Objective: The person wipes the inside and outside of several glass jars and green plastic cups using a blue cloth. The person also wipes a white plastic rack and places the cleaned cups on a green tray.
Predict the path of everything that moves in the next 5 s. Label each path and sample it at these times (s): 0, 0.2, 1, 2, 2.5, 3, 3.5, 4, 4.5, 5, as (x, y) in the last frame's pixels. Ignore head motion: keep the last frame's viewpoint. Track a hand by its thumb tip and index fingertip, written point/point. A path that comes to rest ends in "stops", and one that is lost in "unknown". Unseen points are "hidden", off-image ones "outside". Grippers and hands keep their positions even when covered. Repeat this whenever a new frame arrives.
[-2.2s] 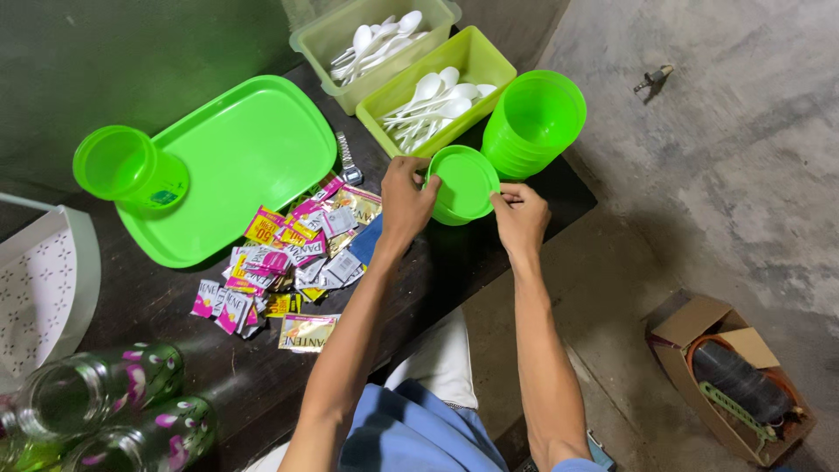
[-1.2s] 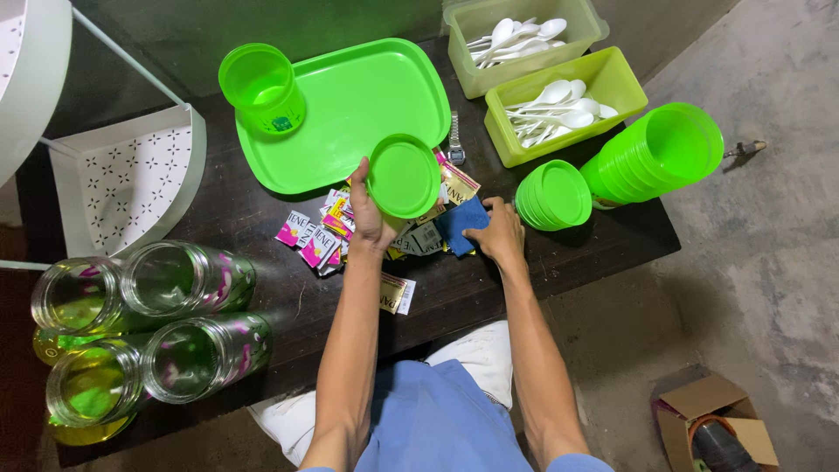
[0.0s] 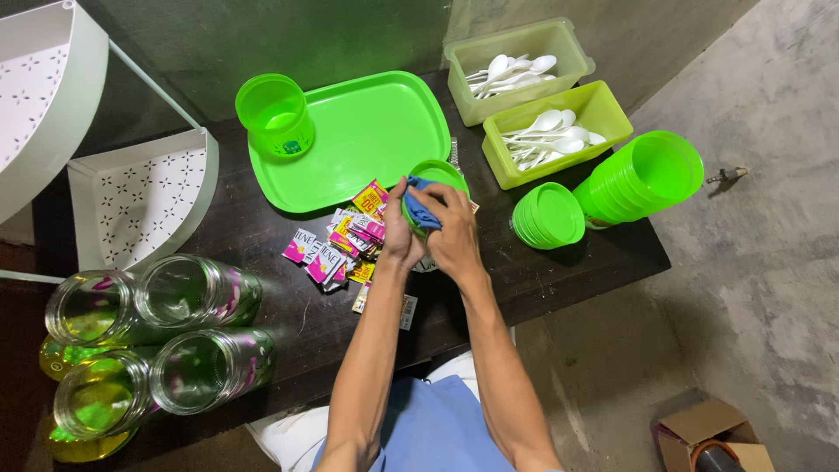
round green plastic lid: (435, 194) (434, 203) (434, 194) (416, 191) (402, 188) (394, 192) (392, 208) (360, 198) (333, 197) (313, 218)
blue cloth: (421, 206) (445, 185) (434, 204) (424, 216) (411, 226) (387, 207) (401, 189) (381, 206) (322, 232) (301, 200)
left hand: (401, 182)/(429, 181) (411, 181)/(442, 173) (396, 175)/(430, 172) (390, 173)/(413, 156) (374, 173)/(407, 166) (366, 179)/(394, 176) (369, 191)/(394, 177) (326, 184)/(357, 161) (295, 195)/(326, 188) (282, 202)/(312, 189)
right hand: (430, 224)/(413, 190) (457, 205)/(441, 171) (450, 223)/(425, 184) (427, 225)/(428, 213) (410, 229)/(403, 216) (386, 211)/(381, 191) (403, 196)/(395, 175) (382, 208)/(372, 194) (327, 234)/(313, 213) (319, 202)/(306, 179)

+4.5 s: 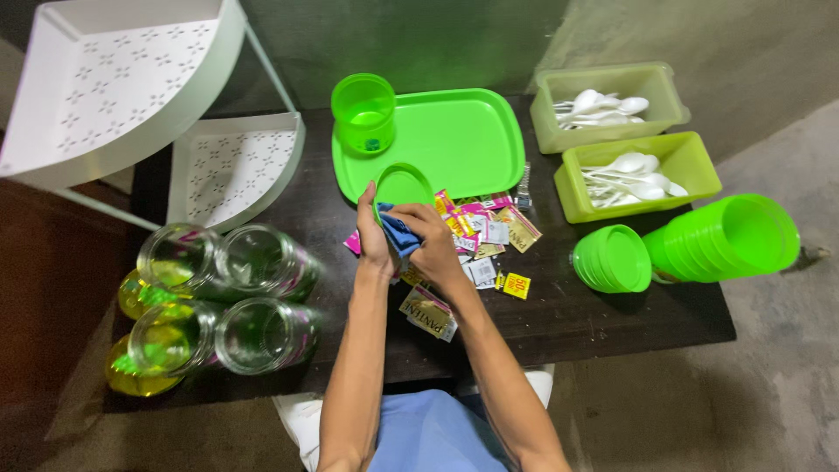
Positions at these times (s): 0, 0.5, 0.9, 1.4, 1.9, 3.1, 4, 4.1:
round green plastic lid: (402, 198) (381, 215) (390, 211) (399, 193) (400, 201) (388, 202) (384, 204) (383, 215)
blue cloth: (399, 231) (390, 196) (394, 197) (397, 220) (398, 215) (379, 223) (384, 229) (400, 213)
left hand: (368, 190)/(397, 188) (357, 195)/(385, 187) (364, 193)/(393, 185) (363, 183)/(395, 182) (370, 191)/(404, 189) (351, 194)/(386, 192) stops
right hand: (394, 233)/(386, 210) (392, 201)/(385, 177) (395, 203)/(386, 181) (398, 220)/(390, 197) (389, 217)/(386, 192) (377, 226)/(366, 204) (383, 232)/(375, 211) (400, 213)/(394, 192)

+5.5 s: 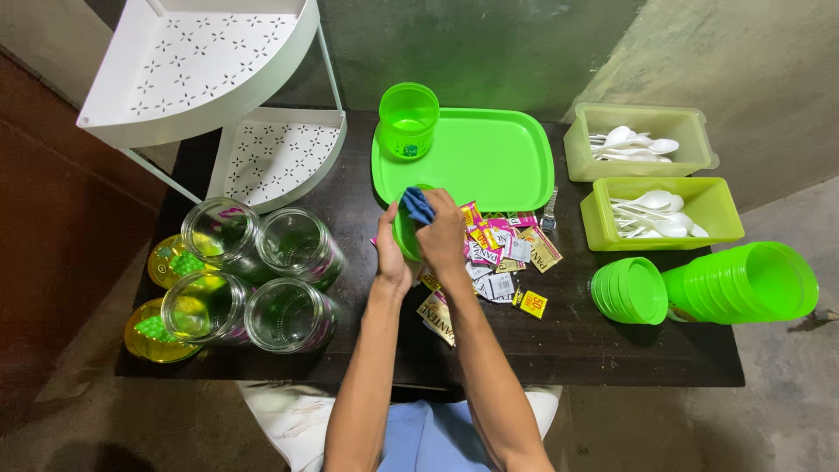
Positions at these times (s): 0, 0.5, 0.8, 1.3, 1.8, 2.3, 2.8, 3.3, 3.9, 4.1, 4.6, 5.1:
round green plastic lid: (412, 224) (405, 221) (412, 224) (416, 234) (403, 232) (393, 236) (390, 229) (397, 226) (401, 193) (408, 233) (396, 232) (395, 230)
blue cloth: (417, 206) (429, 222) (416, 224) (427, 218) (420, 211) (414, 224) (410, 238) (394, 230) (399, 227) (428, 216) (409, 212) (412, 212)
left hand: (389, 209)/(416, 207) (377, 204)/(407, 198) (388, 203)/(419, 203) (395, 211)/(424, 208) (379, 210)/(408, 202) (363, 220)/(394, 211) (356, 215)/(390, 203) (364, 212)/(392, 206) (366, 183)/(394, 182) (381, 215)/(409, 209) (368, 218)/(400, 210) (364, 214)/(396, 203)
right hand: (420, 213)/(413, 190) (428, 228)/(422, 208) (415, 228)/(409, 207) (424, 223)/(421, 202) (416, 216)/(411, 195) (415, 227)/(406, 208) (409, 243)/(400, 224) (397, 237)/(386, 211) (402, 234)/(393, 213) (427, 220)/(419, 198) (412, 219)/(402, 198) (418, 219)/(406, 196)

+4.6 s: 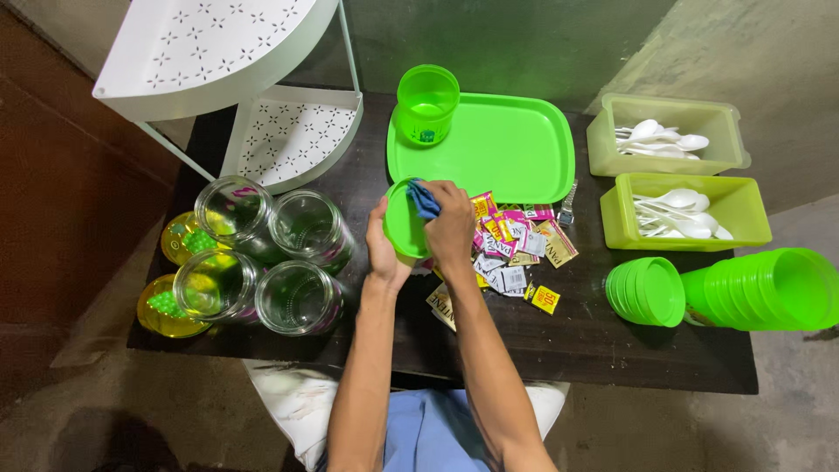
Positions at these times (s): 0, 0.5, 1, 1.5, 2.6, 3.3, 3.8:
round green plastic lid: (408, 219) (407, 216) (414, 211) (399, 213) (423, 209) (421, 214) (411, 210)
blue cloth: (422, 199) (425, 200) (408, 222) (397, 239) (432, 225) (418, 217) (415, 242)
left hand: (380, 204)/(413, 197) (376, 200)/(409, 190) (382, 199)/(410, 194) (360, 201)/(394, 199) (389, 190)/(421, 188) (389, 196)/(423, 195) (378, 195)/(409, 192)
right hand: (425, 206)/(416, 184) (430, 207)/(419, 183) (412, 228)/(406, 204) (394, 247)/(382, 228) (430, 232)/(426, 208) (421, 224)/(405, 199) (413, 247)/(406, 226)

